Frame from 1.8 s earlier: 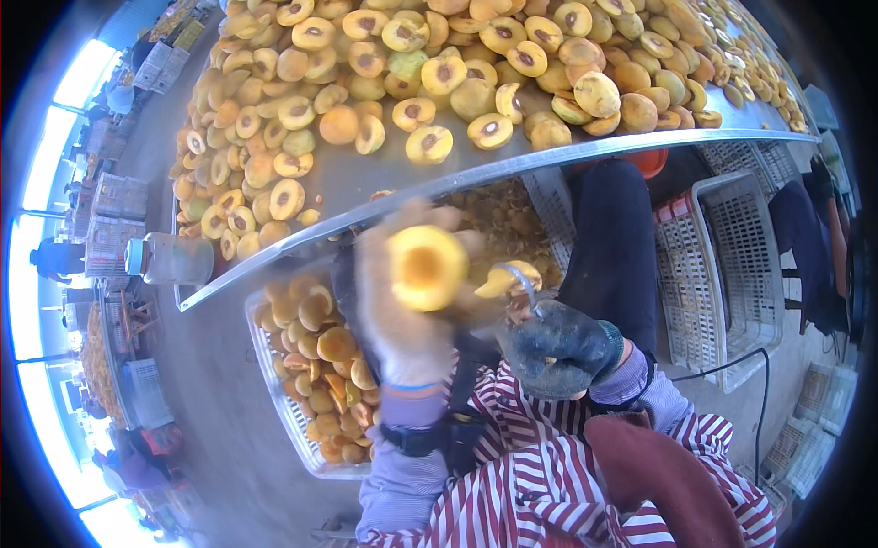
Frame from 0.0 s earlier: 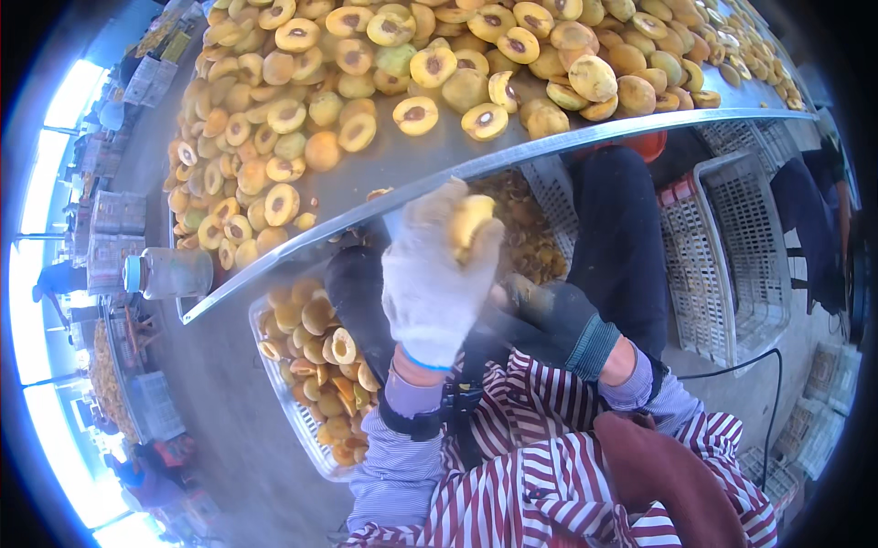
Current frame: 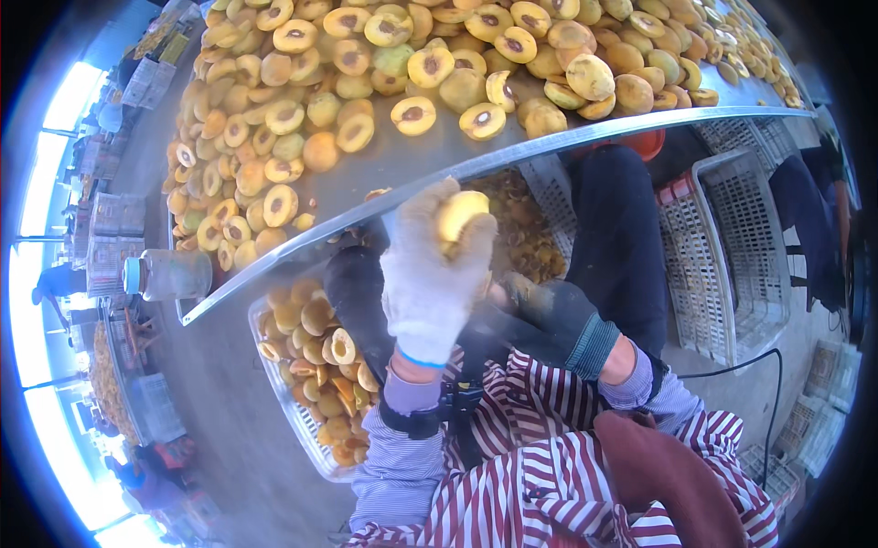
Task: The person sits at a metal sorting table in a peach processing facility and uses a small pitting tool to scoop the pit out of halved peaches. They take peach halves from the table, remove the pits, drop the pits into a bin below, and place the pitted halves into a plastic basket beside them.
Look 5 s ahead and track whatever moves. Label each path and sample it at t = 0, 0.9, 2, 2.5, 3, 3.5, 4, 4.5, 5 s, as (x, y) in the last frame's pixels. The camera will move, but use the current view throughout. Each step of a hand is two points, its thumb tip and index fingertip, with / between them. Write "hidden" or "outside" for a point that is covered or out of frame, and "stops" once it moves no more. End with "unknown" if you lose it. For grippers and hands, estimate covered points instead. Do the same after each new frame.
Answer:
metal loop pitting tool: hidden hidden (509, 300) (525, 328) (530, 301) (503, 279) (505, 288) (508, 298) (532, 235)
yellow peach half: (462, 218) (465, 265) (498, 267) (532, 276) (323, 302) hidden hidden hidden hidden
yellow peach half: (413, 115) (413, 115) (413, 115) (413, 115) (413, 115) (412, 114) (492, 198) (439, 256) (441, 257)
left hand: (489, 230)/(464, 191) (484, 267)/(447, 213) (481, 293)/(467, 225) (515, 292)/(521, 221) (306, 293)/(309, 269) (412, 115)/(371, 104) (492, 210)/(467, 169) (422, 287)/(469, 236) (463, 262)/(442, 231)
right hand: (488, 328)/(503, 305) (499, 321)/(514, 307) (506, 340)/(488, 349) (526, 363)/(496, 388) (528, 338)/(534, 374) (500, 313)/(498, 319) (499, 308)/(495, 306) (510, 330)/(503, 341) (526, 280)/(521, 285)

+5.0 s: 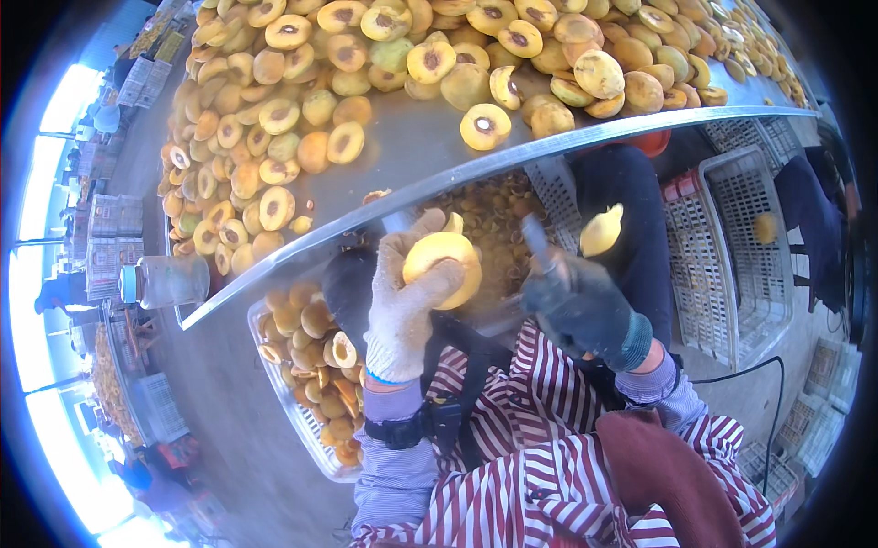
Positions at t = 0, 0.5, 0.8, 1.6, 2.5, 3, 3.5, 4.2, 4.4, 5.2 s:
metal loop pitting tool: (536, 241) (492, 288) (500, 295) (524, 315) (507, 267) (498, 153) (495, 101) (483, 101) (489, 93) (498, 85)
yellow peach half: (442, 269) (473, 284) (493, 300) (521, 293) (303, 373) hidden hidden hidden hidden hidden
left hand: (465, 269)/(442, 234) (414, 262)/(448, 220) (433, 277)/(454, 230) (513, 263)/(528, 238) (321, 361)/(322, 352) (326, 279)/(295, 262) (335, 322)/(322, 306) (381, 440)/(365, 435) (366, 435)/(343, 435) (320, 433)/(313, 431)
right hand: (531, 289)/(525, 293) (493, 324)/(494, 312) (493, 345)/(480, 336) (520, 351)/(510, 372) (521, 299)/(530, 332) (497, 168)/(502, 185) (497, 118)/(504, 133) (481, 116)/(497, 136) (486, 110)/(500, 129) (497, 101)/(507, 115)

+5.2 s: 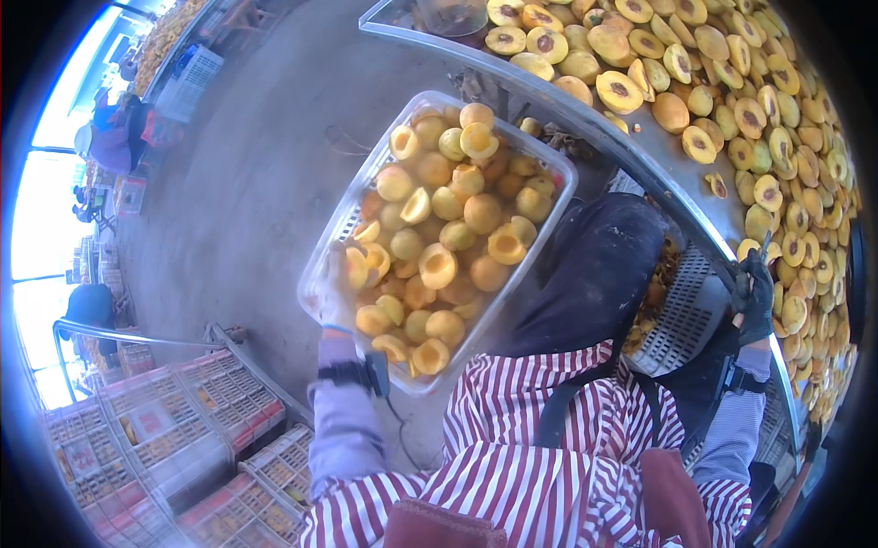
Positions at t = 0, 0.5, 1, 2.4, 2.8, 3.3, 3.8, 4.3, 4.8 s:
metal loop pitting tool: (764, 247) (765, 242) (769, 237) (761, 232) (762, 228) (764, 234) (761, 224) stops
left hand: (359, 256)/(346, 244) (339, 242)/(328, 250) (395, 224)/(382, 200) (449, 270)/(436, 243) (348, 256)/(327, 244) (356, 271)/(330, 256) (351, 310)/(341, 296) (403, 352)/(381, 335) (436, 357)/(414, 322)
right hand: (753, 250)/(748, 261) (753, 249)/(748, 255) (758, 245)/(751, 249) (746, 248)/(738, 242) (746, 242)/(740, 250) (743, 255)/(740, 246) (742, 248)/(737, 236) stops

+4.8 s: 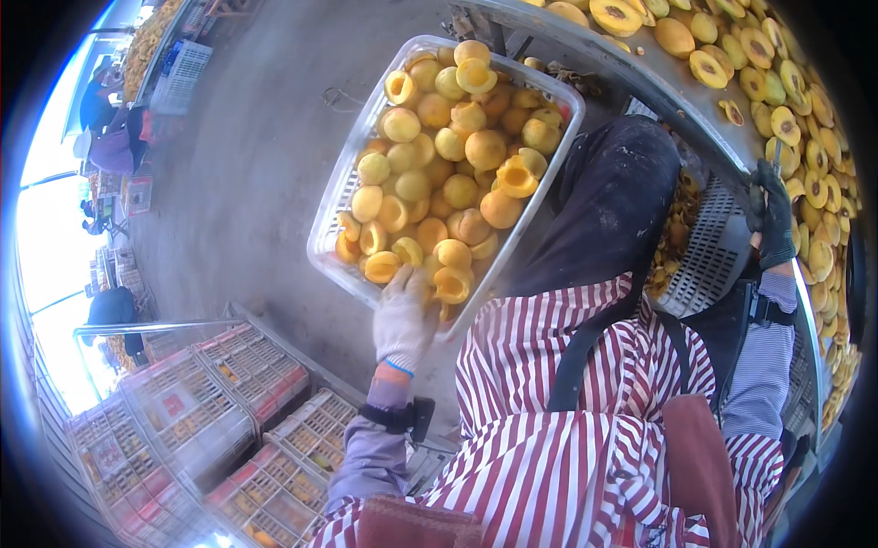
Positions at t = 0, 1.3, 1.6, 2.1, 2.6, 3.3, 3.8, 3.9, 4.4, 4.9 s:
metal loop pitting tool: (777, 156) (771, 156) (772, 161) (774, 165) (772, 169) (775, 178) stops
left hand: (446, 304)/(420, 270) (470, 267)/(444, 236) (472, 241)/(463, 214) (512, 208)/(505, 161) (497, 108)/(473, 103) (518, 120)/(516, 75) (473, 101)/(463, 70) (484, 124)/(482, 100) (531, 111)/(521, 74) (396, 97)/(380, 84)
right hand: (763, 175)/(753, 166) (757, 163)/(751, 176) (755, 167)/(750, 181) (760, 171)/(752, 184) (759, 179)/(752, 194) stops

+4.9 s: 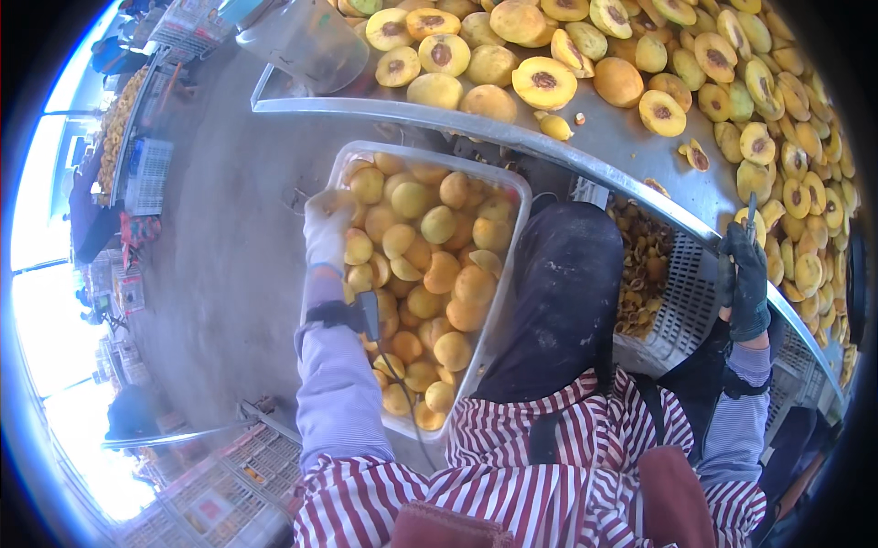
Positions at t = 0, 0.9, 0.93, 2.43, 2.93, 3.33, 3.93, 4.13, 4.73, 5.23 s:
metal loop pitting tool: (752, 212) (759, 214) (757, 213) (751, 180) (756, 180) (763, 180) (753, 186) (752, 186) (755, 177) (764, 194)
left hand: (351, 208)/(334, 194) (481, 245)/(462, 210) (493, 255)/(478, 217) (369, 376)/(353, 364) (351, 366)/(340, 358) (348, 319)/(327, 309) (372, 288)/(344, 268) (368, 287)/(346, 262) (450, 365)/(439, 342) (428, 358)/(396, 337)
right hand: (739, 222)/(727, 237) (736, 241)/(734, 235) (734, 247)/(737, 236) (735, 212)/(730, 195) (741, 207)/(736, 195) (748, 205)/(738, 197) (745, 197)/(734, 200) (738, 196)/(731, 211) (740, 202)/(734, 185) (748, 220)/(743, 196)

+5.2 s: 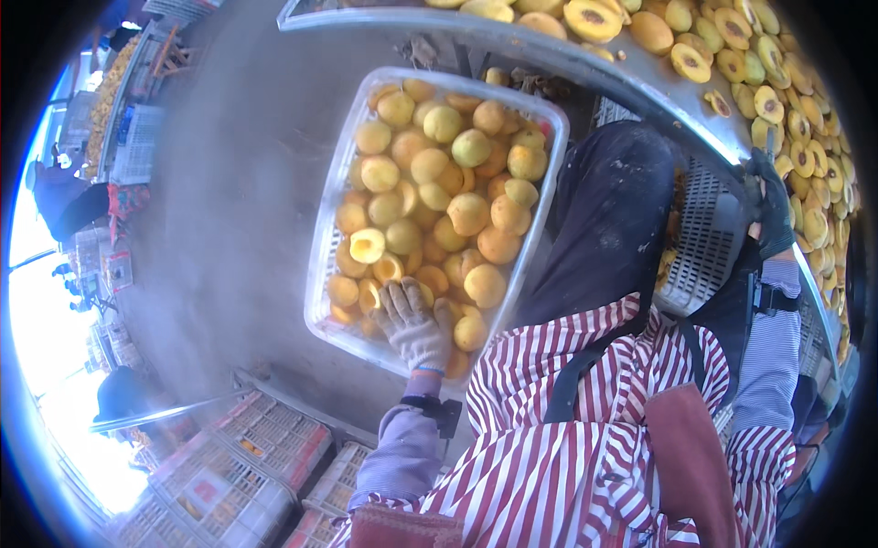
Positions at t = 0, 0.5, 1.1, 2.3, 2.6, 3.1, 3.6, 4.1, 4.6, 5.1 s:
metal loop pitting tool: (770, 145) (732, 194) (721, 226) (737, 253) (723, 256) (727, 266) (725, 304) (745, 291) (724, 254) (732, 238)
yellow peach half: (690, 63) (690, 63) (677, 57) (739, 217) (754, 250) (789, 277) (782, 287) (713, 194) hidden hidden
orange peach half: (652, 33) (652, 33) (652, 33) (652, 33) (652, 33) (652, 33) (652, 33) (652, 33) (634, 29) (735, 122)
left hand: (442, 305)/(407, 282) (429, 291)/(401, 268) (671, 70)/(663, 46) (729, 190)/(721, 170) (726, 192)/(729, 189) (776, 226)/(759, 209) (777, 247)/(770, 246) (681, 116)/(687, 142) (642, 47)/(616, 7) (717, 82)/(720, 96)
right hand: (756, 167)/(750, 146) (722, 202)/(712, 211) (713, 236)/(702, 243) (729, 287)/(714, 272) (720, 293)/(707, 273) (718, 311)/(699, 297) (717, 315)/(692, 334) (742, 342)/(717, 349) (727, 284)/(700, 293) (729, 265)/(718, 256)

